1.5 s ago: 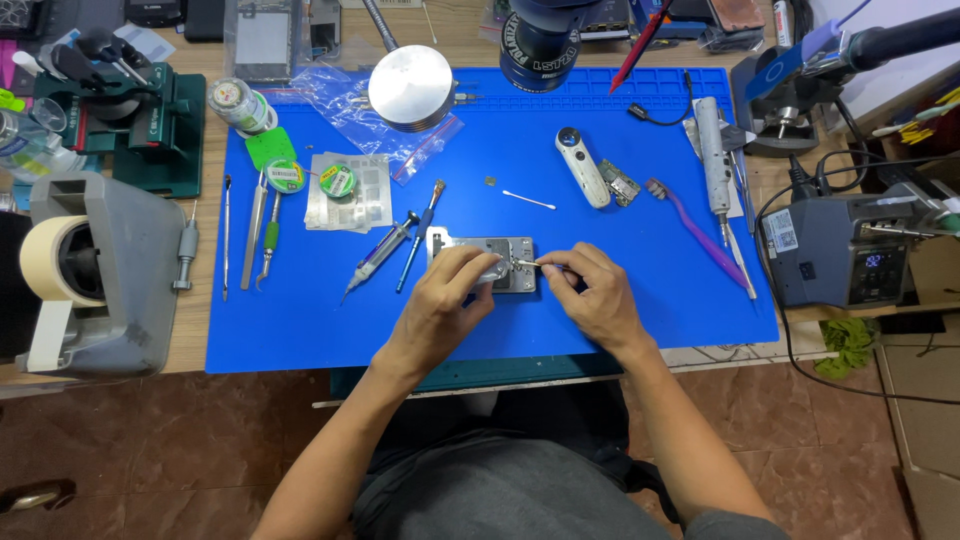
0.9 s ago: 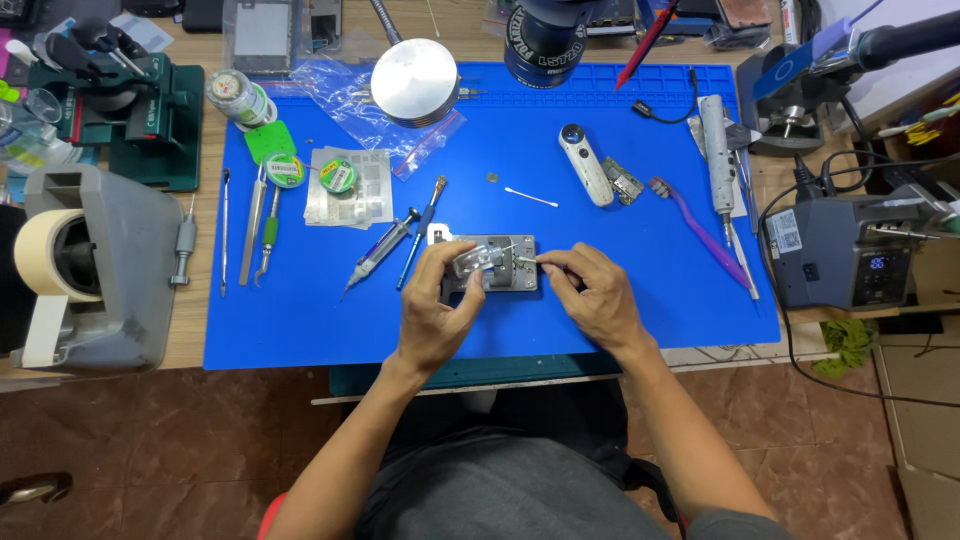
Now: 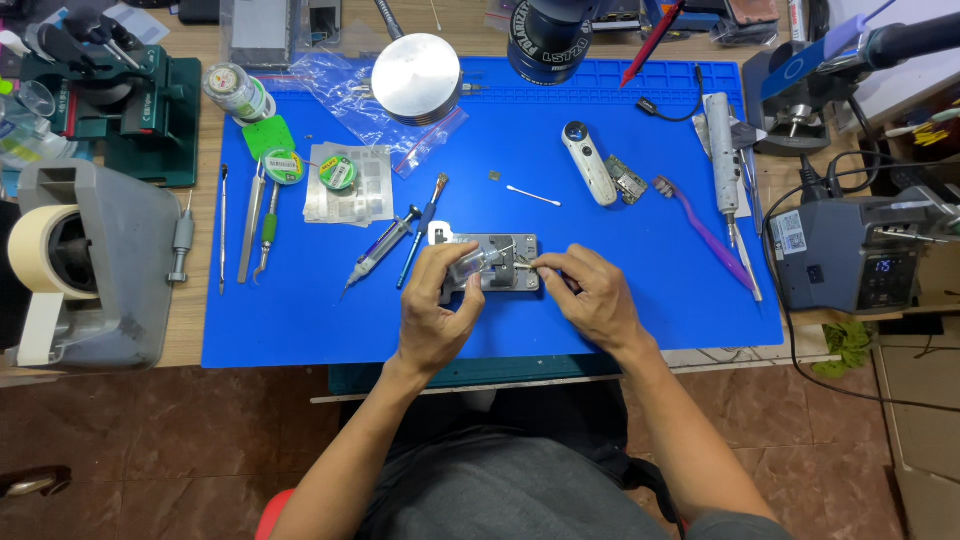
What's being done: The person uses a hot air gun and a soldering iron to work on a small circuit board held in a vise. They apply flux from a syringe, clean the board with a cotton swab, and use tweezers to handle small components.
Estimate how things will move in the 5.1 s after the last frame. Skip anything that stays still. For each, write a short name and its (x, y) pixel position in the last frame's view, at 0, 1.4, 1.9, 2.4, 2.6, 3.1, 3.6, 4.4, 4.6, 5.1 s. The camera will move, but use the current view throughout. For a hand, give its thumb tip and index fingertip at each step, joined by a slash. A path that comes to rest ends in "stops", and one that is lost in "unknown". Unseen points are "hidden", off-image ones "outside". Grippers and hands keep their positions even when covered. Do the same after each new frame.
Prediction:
small clear needle-tip bottle: (475, 262) (484, 270) (470, 267) (469, 270) (473, 271) (471, 271) (455, 237) (455, 282) (454, 280) (450, 276)
metal vise with circuit board: (487, 260) (487, 260) (487, 260) (487, 260) (487, 260) (487, 260) (488, 285) (486, 281) (487, 280) (468, 244)
white cotton swab: (528, 266) (539, 262) (531, 255) (529, 253) (529, 252) (544, 237) (537, 302) (546, 275) (537, 268) (537, 268)
left hand: (476, 274)/(478, 244) (490, 279)/(493, 253) (477, 276)/(479, 249) (483, 280)/(484, 250) (482, 280)/(487, 254) (483, 278)/(487, 252) (461, 245)/(467, 220) (460, 286)/(468, 261) stops
right hand: (542, 269)/(536, 266) (547, 266)/(543, 263) (543, 261)/(537, 259) (546, 257)/(540, 254) (547, 254)/(542, 253) (561, 240)/(551, 245) (555, 300)/(546, 303) (576, 287)/(553, 288) (512, 339)/(538, 275) (508, 283)/(534, 238)

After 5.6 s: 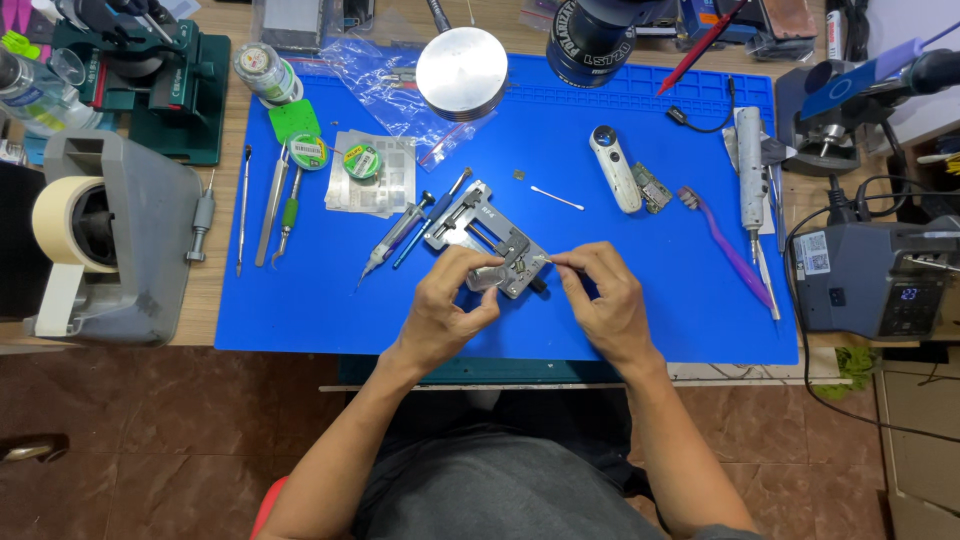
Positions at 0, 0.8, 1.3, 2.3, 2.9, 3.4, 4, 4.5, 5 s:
white cotton swab: (549, 260) (534, 259) (527, 266) (525, 264) (539, 264) (534, 267) (597, 234) (582, 262) (529, 273)
left hand: (496, 288)/(505, 261) (483, 284)/(489, 258) (486, 287)/(491, 259) (489, 290)/(497, 262) (495, 291)/(505, 263) (485, 282)/(490, 255) (485, 282)/(486, 252) (490, 288)/(495, 260) (480, 281)/(478, 255)
right hand: (562, 264)/(553, 258) (550, 259)/(542, 255) (542, 265)/(535, 261) (539, 263)/(530, 260) (553, 264)/(546, 260) (548, 266)/(541, 262) (588, 255)/(583, 230) (578, 261)/(569, 254) (548, 273)/(535, 266)

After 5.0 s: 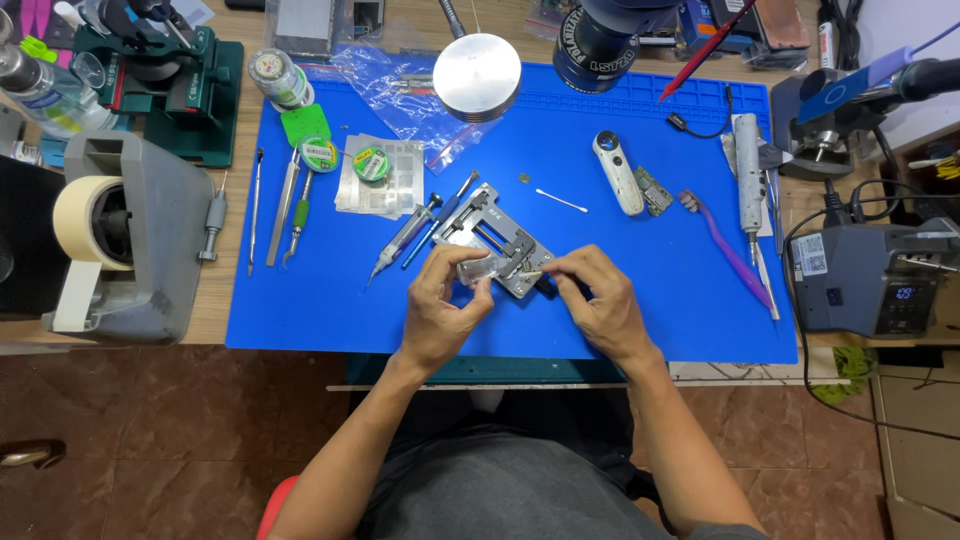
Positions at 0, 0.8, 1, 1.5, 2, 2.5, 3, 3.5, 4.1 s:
metal vise with circuit board: (495, 240) (495, 240) (495, 240) (498, 243) (508, 247) stops
white cotton swab: (537, 272) (531, 279) (579, 241) (589, 232) stops
flux syringe with metal plunger: (406, 235) (406, 235) (406, 235) (406, 235) (406, 235) (394, 212) (645, 241) (621, 227) (614, 231)
left hand: (488, 279)/(487, 254) (489, 280)/(488, 252) (493, 279)/(480, 255) (470, 280)/(465, 247) (471, 308)/(456, 263) (395, 229)/(387, 217) (494, 246)/(506, 230) (478, 211)/(492, 201) (471, 211)/(487, 203)
right hand: (554, 272)/(542, 265) (542, 279)/(535, 277) (594, 244)/(580, 238) (504, 297)/(546, 225) (552, 279)/(585, 215) (638, 259)/(648, 237) (664, 218)/(669, 192) (673, 188)/(640, 233) (661, 194)/(634, 236)

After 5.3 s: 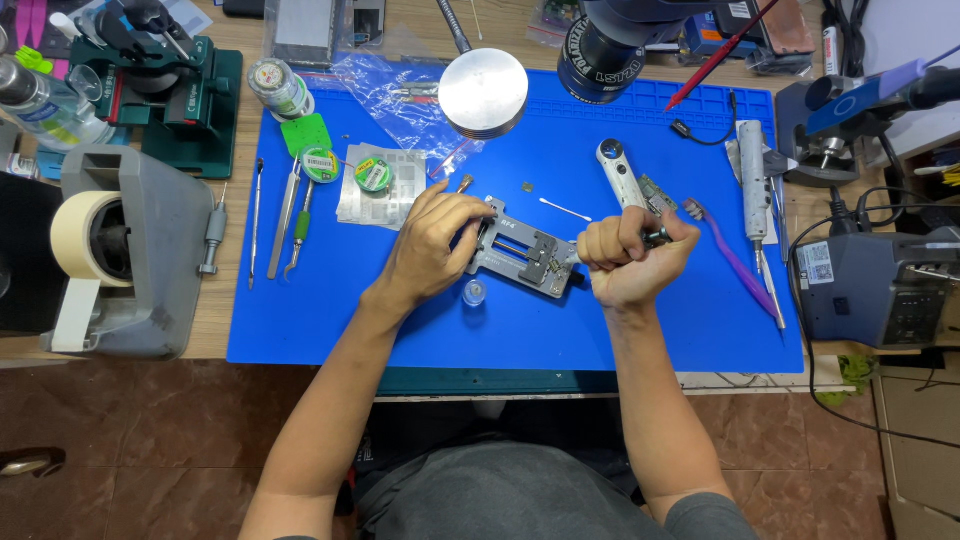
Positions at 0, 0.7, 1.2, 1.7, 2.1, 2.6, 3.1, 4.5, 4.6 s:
metal vise with circuit board: (522, 252) (524, 250) (524, 250) (524, 250) (524, 250) (522, 251) (502, 249) (510, 248) (510, 248)
flux syringe with metal plunger: (621, 245) (593, 304) (528, 312) (521, 306) (520, 305) (437, 254) (361, 251) (436, 244) (438, 244)
green-handled scraper tool: (302, 225) (302, 225) (302, 225) (302, 225) (302, 225) (302, 225) (302, 225) (300, 246) (298, 244)
left hand: (479, 222)/(495, 215) (586, 305)/(586, 270) (550, 312)/(528, 309) (544, 300)/(522, 306) (543, 302)/(525, 296) (461, 260)/(445, 240) (378, 253)/(353, 225) (442, 261)/(432, 233) (441, 257)/(433, 229)
right hand: (669, 211)/(639, 254) (641, 310)/(587, 300) (699, 249)/(698, 232) (664, 245)/(659, 238) (609, 258)/(604, 252) (533, 294)/(567, 228) (500, 254)/(497, 239) (290, 226)/(287, 232) (285, 227)/(281, 233)

